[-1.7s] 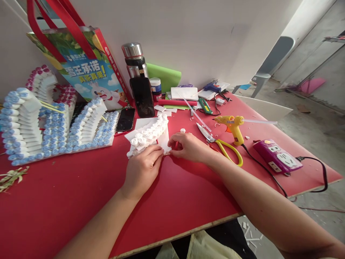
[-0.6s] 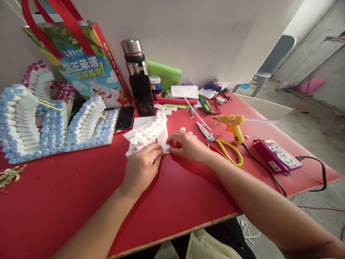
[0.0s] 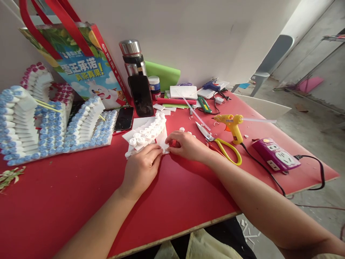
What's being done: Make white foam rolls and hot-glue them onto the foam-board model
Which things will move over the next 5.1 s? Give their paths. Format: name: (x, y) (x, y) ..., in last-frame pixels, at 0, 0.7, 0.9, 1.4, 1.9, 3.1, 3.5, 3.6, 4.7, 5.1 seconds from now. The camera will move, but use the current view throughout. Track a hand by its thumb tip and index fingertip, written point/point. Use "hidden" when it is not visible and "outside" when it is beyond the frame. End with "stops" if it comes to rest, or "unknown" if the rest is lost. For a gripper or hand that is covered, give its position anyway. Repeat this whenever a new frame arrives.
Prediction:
yellow hot glue gun: (232, 123) (232, 123) (232, 123) (232, 123) (232, 123) (232, 123) (232, 123) (232, 123) (233, 123) (239, 121)
left hand: (161, 153)/(165, 152) (160, 153)/(164, 150) (160, 153)/(164, 150) (161, 153)/(164, 150) (161, 153)/(165, 150) (161, 154)/(165, 149) (161, 154)/(164, 146) (165, 160)/(171, 149) (191, 142)/(193, 142) (197, 148)/(197, 148)
right hand: (170, 148)/(168, 145) (173, 146)/(168, 145) (171, 148)/(167, 146) (169, 148)/(166, 147) (170, 147)/(167, 147) (169, 148)/(167, 147) (169, 148)/(167, 145) (172, 143)/(169, 140) (230, 133)/(232, 132) (229, 128)/(231, 130)

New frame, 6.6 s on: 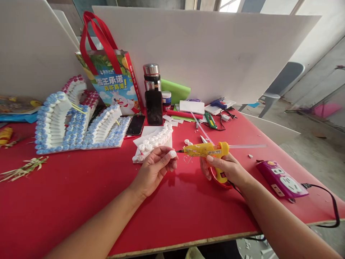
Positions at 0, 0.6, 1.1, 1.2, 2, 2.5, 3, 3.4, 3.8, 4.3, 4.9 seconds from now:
yellow hot glue gun: (209, 151) (209, 153) (209, 153) (209, 153) (209, 154) (209, 154) (209, 154) (210, 153) (218, 142) (226, 143) (234, 143)
small white foam roll: (172, 154) (173, 154) (173, 154) (173, 154) (172, 153) (173, 153) (172, 153) (174, 154) (175, 156) (179, 161) (180, 167)
left hand: (171, 154)/(172, 152) (172, 155)/(173, 152) (171, 155)/(172, 152) (171, 156)/(171, 153) (172, 155)/(171, 152) (172, 155)/(171, 151) (171, 155)/(171, 151) (172, 156)/(172, 153) (174, 157)/(175, 154) (178, 165)/(178, 157) (180, 172)/(183, 159)
right hand: (207, 158)/(207, 170) (204, 162)/(210, 174) (204, 161)/(211, 173) (204, 161)/(211, 172) (204, 162)/(209, 173) (204, 162)/(212, 173) (204, 162)/(211, 171) (205, 161)/(210, 171) (211, 147)/(208, 153) unknown

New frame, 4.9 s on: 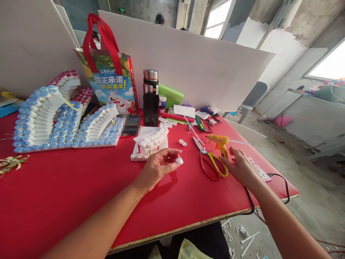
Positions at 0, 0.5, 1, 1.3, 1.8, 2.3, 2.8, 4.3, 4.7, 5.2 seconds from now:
small white foam roll: (180, 160) (187, 180) (185, 182) (189, 171) (169, 146) (165, 149) stops
left hand: (180, 164)/(182, 154) (187, 185)/(192, 156) (185, 186)/(193, 158) (180, 174)/(189, 153) (152, 172)/(162, 173) (152, 168)/(160, 168) (150, 167)/(160, 162) (153, 166)/(161, 153) (155, 166)/(163, 151) (156, 166)/(165, 153)
right hand: (223, 159)/(228, 151) (193, 184)/(179, 173) (192, 187)/(183, 181) (191, 175)/(189, 168) (169, 149)/(170, 147) (164, 153)/(164, 150) (164, 153)/(162, 151) (167, 151)/(162, 149) (168, 152)/(164, 146) (166, 155)/(163, 150)

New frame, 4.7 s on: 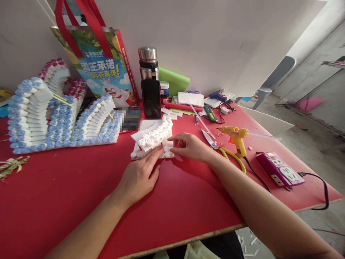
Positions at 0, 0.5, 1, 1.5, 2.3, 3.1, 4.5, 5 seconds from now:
left hand: (157, 166)/(166, 149) (158, 166)/(169, 151) (152, 164)/(166, 151) (151, 164)/(163, 158) (150, 165)/(164, 159) (152, 169)/(166, 162) (178, 154)/(183, 144) (180, 158)/(188, 148)
right hand: (172, 150)/(167, 142) (169, 153)/(166, 147) (170, 153)/(166, 148) (168, 154)/(164, 149) (172, 153)/(166, 143) (185, 137)/(180, 133) (186, 147)/(181, 141) (211, 153)/(213, 157)

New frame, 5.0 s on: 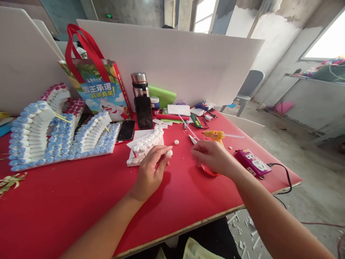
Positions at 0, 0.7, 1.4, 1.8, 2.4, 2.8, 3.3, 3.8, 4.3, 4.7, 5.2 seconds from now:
yellow hot glue gun: (216, 136) (220, 133) (200, 141) (197, 144) stops
left hand: (168, 158)/(174, 149) (170, 156)/(172, 148) (166, 152)/(167, 149) stops
right hand: (193, 153)/(196, 156) (213, 139)/(212, 144) (198, 149)/(202, 158) (195, 152)/(201, 161) (194, 153)/(201, 162) (195, 153)/(201, 163) (195, 154)/(201, 163) (195, 155)/(202, 164) (195, 154)/(202, 163) (195, 153)/(194, 159) (196, 154)/(195, 158)

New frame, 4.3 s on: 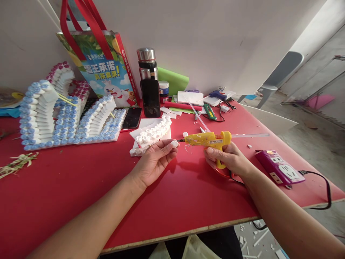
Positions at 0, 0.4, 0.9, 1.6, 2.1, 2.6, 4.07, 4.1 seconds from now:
yellow hot glue gun: (212, 140) (213, 141) (214, 141) (212, 142) (213, 142) (213, 141) (238, 135) (238, 134)
small white foam roll: (175, 144) (175, 144) (175, 144) (175, 143) (174, 144) (175, 144) (180, 155) (180, 156)
left hand: (173, 146)/(173, 142) (173, 145)/(174, 142) (173, 145)/(174, 142) (173, 145)/(174, 142) (172, 145)/(173, 142) (172, 145)/(173, 141) (179, 159)/(181, 146) (179, 159)/(182, 147)
right hand: (207, 151)/(214, 163) (208, 150)/(205, 156) (208, 151)/(207, 156) (208, 152)/(213, 162) stops

